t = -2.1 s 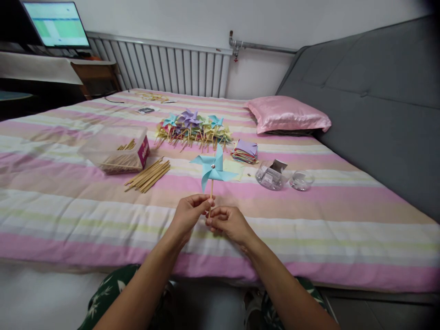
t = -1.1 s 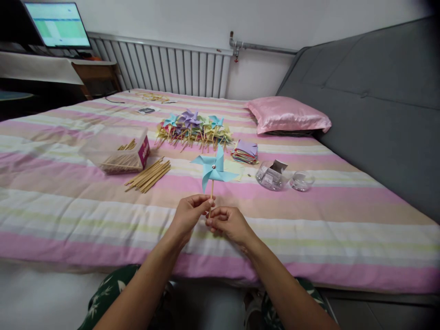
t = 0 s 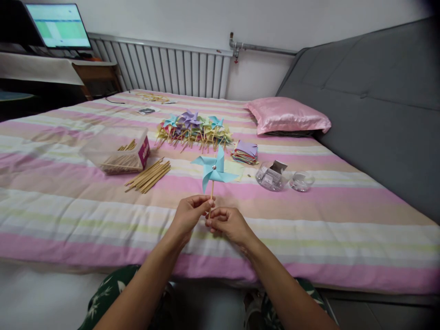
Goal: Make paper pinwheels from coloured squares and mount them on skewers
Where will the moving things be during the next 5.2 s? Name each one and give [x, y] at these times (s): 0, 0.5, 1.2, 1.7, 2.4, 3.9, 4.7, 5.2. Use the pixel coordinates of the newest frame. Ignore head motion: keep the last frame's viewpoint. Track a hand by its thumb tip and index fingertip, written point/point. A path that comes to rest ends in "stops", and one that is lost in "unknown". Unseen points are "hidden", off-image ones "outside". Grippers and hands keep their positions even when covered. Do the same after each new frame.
light blue paper pinwheel on a skewer: [214, 170] [214, 170] [214, 170] [215, 170] [215, 170] [218, 173] [230, 181] [231, 183]
left hand: [216, 202]/[215, 202] [216, 203]/[216, 202] [217, 202]/[215, 202] [216, 203]/[215, 202] [216, 203]/[215, 203] [218, 204]/[219, 205] [226, 215]/[227, 217] [226, 216]/[226, 217]
right hand: [206, 221]/[209, 221] [206, 222]/[209, 222] [205, 221]/[209, 222] [205, 221]/[209, 222] [206, 222]/[209, 222] [227, 199]/[232, 183] [231, 195]/[231, 189] [229, 196]/[229, 191]

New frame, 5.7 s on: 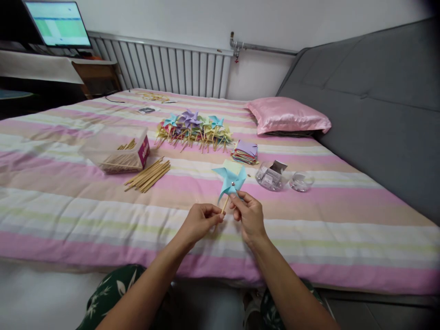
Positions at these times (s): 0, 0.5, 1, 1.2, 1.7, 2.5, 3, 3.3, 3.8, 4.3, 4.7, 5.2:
light blue paper pinwheel on a skewer: [232, 185] [227, 187] [221, 191] [222, 190] [222, 187] [223, 188] [227, 195] [231, 198] [229, 198] [223, 191] [221, 190] [228, 189]
left hand: [227, 217]/[226, 219] [226, 204]/[219, 192] [220, 201]/[221, 195] [221, 202]/[223, 198] [224, 198]/[225, 202] [223, 199]/[224, 209] [226, 204]/[223, 218] [228, 206]/[223, 223] [226, 206]/[222, 224] [222, 203]/[221, 215] [220, 209]/[223, 197] [214, 203]/[219, 191]
right hand: [231, 193]/[230, 195] [228, 195]/[226, 197] [219, 202]/[219, 199] [221, 199]/[220, 201] [223, 195]/[221, 198] [227, 196]/[225, 198] [243, 189]/[238, 179] [238, 192]/[232, 186] [235, 195]/[230, 187] [240, 192]/[237, 180] [236, 193]/[233, 188] [228, 197]/[226, 192]

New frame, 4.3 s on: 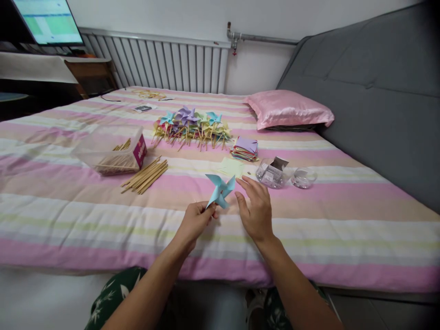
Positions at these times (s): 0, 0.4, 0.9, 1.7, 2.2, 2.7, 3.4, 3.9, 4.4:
light blue paper pinwheel on a skewer: [221, 192] [218, 191] [226, 190] [225, 177] [228, 186] [237, 189] [239, 190] [230, 186] [233, 196]
left hand: [220, 205]/[219, 217] [218, 210]/[221, 198] [212, 204]/[217, 192] [207, 199]/[213, 193] [207, 201]/[213, 196] [214, 207]/[220, 202] [218, 209]/[221, 202] [207, 197]/[210, 195] [210, 200]/[214, 197]
right hand: [239, 193]/[235, 180] [235, 194]/[231, 188] [226, 199]/[224, 193] [232, 195]/[238, 186] [236, 194]/[233, 188] [232, 196]/[231, 195] [231, 195]/[229, 195] [244, 190]/[238, 192] [240, 194]/[236, 191]

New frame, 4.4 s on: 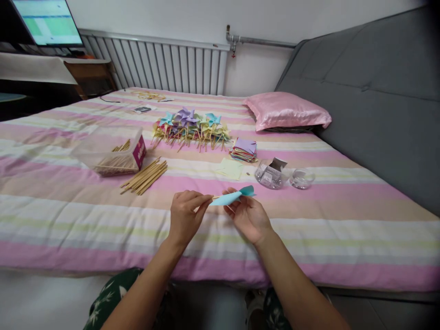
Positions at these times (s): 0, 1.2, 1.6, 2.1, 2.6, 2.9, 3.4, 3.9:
light blue paper pinwheel on a skewer: [232, 196] [227, 186] [226, 183] [205, 166] [203, 170] [202, 163] [194, 115] [196, 105]
left hand: [209, 200]/[213, 197] [211, 201]/[212, 198] [210, 201]/[211, 198] [205, 197]/[204, 195] [207, 199]/[208, 199] [201, 206]/[201, 200] [179, 210]/[182, 199] [177, 208]/[181, 199]
right hand: [239, 195]/[235, 192] [237, 190]/[237, 189] [251, 186]/[252, 183] [215, 209]/[215, 207] [199, 219]/[199, 220] [198, 209]/[199, 208] [193, 151]/[196, 153] [196, 128]/[200, 128]

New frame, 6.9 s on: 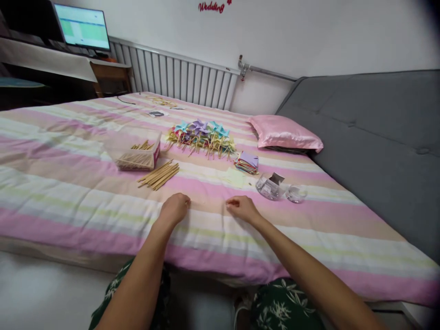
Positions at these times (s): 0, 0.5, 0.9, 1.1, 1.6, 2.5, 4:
pale green paper square: [234, 178] [234, 178] [234, 178] [234, 178] [234, 178] [230, 175] [220, 212]
left hand: [185, 205]/[190, 208] [190, 202]/[192, 206] [190, 202]/[191, 207] [191, 202]/[192, 206] [188, 202]/[192, 204] [188, 203]/[190, 207] [212, 198]/[214, 190]
right hand: [229, 206]/[226, 204] [203, 203]/[202, 205] [242, 197]/[240, 199] [271, 194]/[269, 195] [233, 178]/[233, 174] [230, 179]/[230, 176] [231, 209]/[230, 197]

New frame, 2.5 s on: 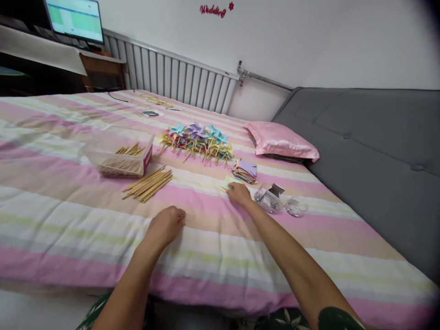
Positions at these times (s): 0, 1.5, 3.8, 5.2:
pale green paper square: [228, 184] [218, 231] [219, 231] [227, 216]
left hand: [181, 221]/[183, 225] [210, 217]/[212, 206] [216, 235]/[207, 211] [234, 223]/[235, 210]
right hand: [228, 190]/[228, 186] [232, 232]/[231, 216] [236, 225]/[238, 218] [242, 224]/[243, 218]

